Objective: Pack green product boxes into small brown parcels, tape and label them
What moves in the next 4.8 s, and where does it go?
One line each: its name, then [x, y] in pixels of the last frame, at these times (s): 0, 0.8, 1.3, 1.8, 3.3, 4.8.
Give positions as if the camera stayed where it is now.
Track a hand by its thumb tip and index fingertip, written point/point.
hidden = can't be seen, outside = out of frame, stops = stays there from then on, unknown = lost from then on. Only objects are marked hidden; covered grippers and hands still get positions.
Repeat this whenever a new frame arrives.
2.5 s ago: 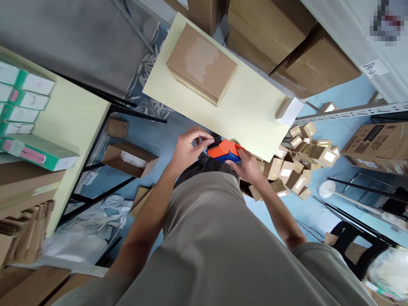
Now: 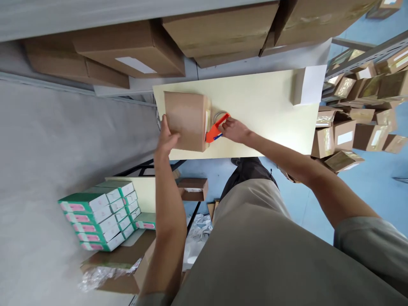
orange and blue tape dispenser: [217, 128] [250, 132] [231, 137] [248, 105] outside outside
small brown cardboard parcel: [186, 122] [185, 125] [190, 131] [188, 131] [181, 133] [255, 122]
left hand: [183, 127]/[166, 109] [208, 129]/[187, 103] [214, 140]/[207, 114] [215, 138]/[202, 115] [172, 143]/[171, 140] [229, 136]/[228, 131]
right hand: [222, 129]/[216, 126] [249, 139]/[252, 131] [229, 145]/[233, 140] [243, 111]/[248, 111] [192, 144]/[199, 142] [280, 136]/[276, 128]

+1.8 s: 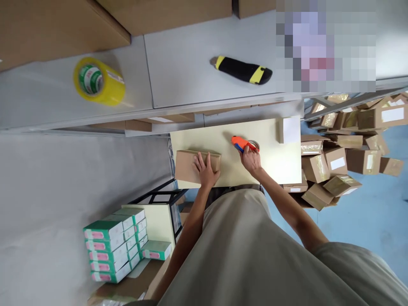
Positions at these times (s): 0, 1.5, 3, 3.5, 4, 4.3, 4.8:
orange and blue tape dispenser: [244, 144] [174, 61] stops
small brown cardboard parcel: [197, 167] [194, 167] [247, 159] [251, 161] [250, 160] [250, 162] [247, 156]
left hand: [218, 171]/[208, 153] [184, 177]/[183, 173] [229, 172]/[228, 166] [232, 170]/[226, 159] [237, 164]/[224, 152] [242, 155]/[224, 146] [239, 146]/[225, 137]
right hand: [240, 151]/[244, 149] [200, 179]/[206, 175] [269, 172]/[267, 163] [274, 168]/[278, 154] [267, 164]/[275, 147] [262, 151]/[275, 140] [282, 132]/[281, 127]

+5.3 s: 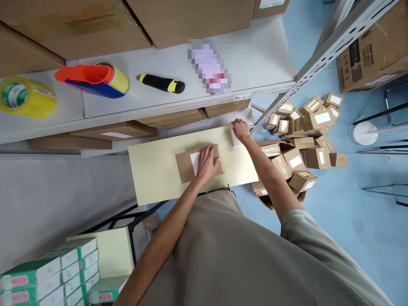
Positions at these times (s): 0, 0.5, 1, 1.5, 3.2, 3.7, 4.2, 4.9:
white adhesive label: hidden [238, 135] [240, 132] [238, 127] hidden [241, 114] [242, 135] [169, 176]
left hand: [218, 158]/[214, 146] [220, 161]/[215, 147] [221, 161]/[215, 147] [233, 153]/[234, 136] [236, 138]/[234, 128] [242, 144]/[234, 129] [230, 137]/[232, 135] [155, 193]/[162, 194]
right hand: [235, 126]/[231, 125] [236, 127]/[234, 127] [237, 145]/[234, 140] [233, 112]/[235, 112] unknown

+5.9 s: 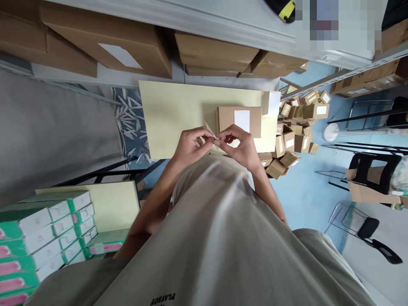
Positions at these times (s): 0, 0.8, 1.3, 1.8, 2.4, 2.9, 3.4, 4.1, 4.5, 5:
white adhesive label: [214, 135] [229, 132] [225, 136] [225, 127] [248, 131] [250, 133] [250, 132] [245, 122] [240, 123] [238, 123]
left hand: [214, 140]/[214, 143] [131, 127]/[134, 132] [127, 104]/[124, 113] [220, 132]/[214, 132] [244, 133]/[235, 130] [252, 134]/[247, 129] [250, 132]/[243, 123] [240, 121]/[236, 125] [234, 123]/[233, 125] [233, 122]/[233, 125]
right hand: [215, 138]/[217, 140] [245, 126]/[244, 133] [242, 135]/[242, 139] [216, 147]/[214, 146] [255, 132]/[250, 131] [255, 132]/[251, 133] [257, 133]/[253, 137] [254, 120]/[254, 127] [247, 123]/[246, 126] [246, 123]/[245, 126]

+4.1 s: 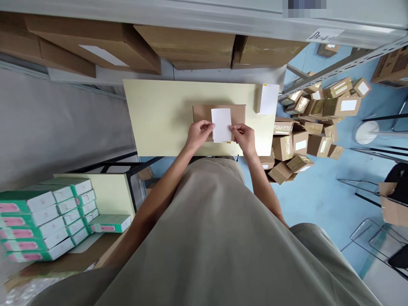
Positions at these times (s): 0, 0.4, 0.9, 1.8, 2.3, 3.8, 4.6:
small brown cardboard parcel: [219, 122] [219, 122] [219, 122] [219, 122] [219, 122] [219, 122] [222, 141]
white adhesive label: [221, 125] [221, 124] [221, 124] [220, 123] [220, 123] [218, 123] [227, 131]
left hand: [216, 124]/[213, 127] [213, 124]/[214, 126] [213, 123]/[213, 126] [214, 123]/[214, 127] [213, 123]/[213, 126] [203, 122]/[208, 124] [201, 144]/[196, 135]
right hand: [227, 123]/[231, 131] [229, 124]/[229, 128] [229, 125]/[229, 127] [213, 130]/[218, 115] [214, 130]/[219, 114] [210, 130]/[209, 114] [241, 155]/[247, 143]

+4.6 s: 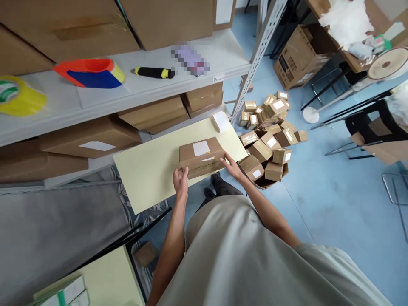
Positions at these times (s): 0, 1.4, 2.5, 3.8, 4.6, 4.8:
small brown cardboard parcel: [201, 157] [289, 155] hidden hidden hidden hidden
white adhesive label: [201, 148] [293, 150] hidden hidden hidden hidden
green product box: outside outside outside hidden [158, 219] [166, 197]
left hand: [186, 167]/[180, 164] [279, 154]/[277, 151] [161, 257]/[166, 245] unknown

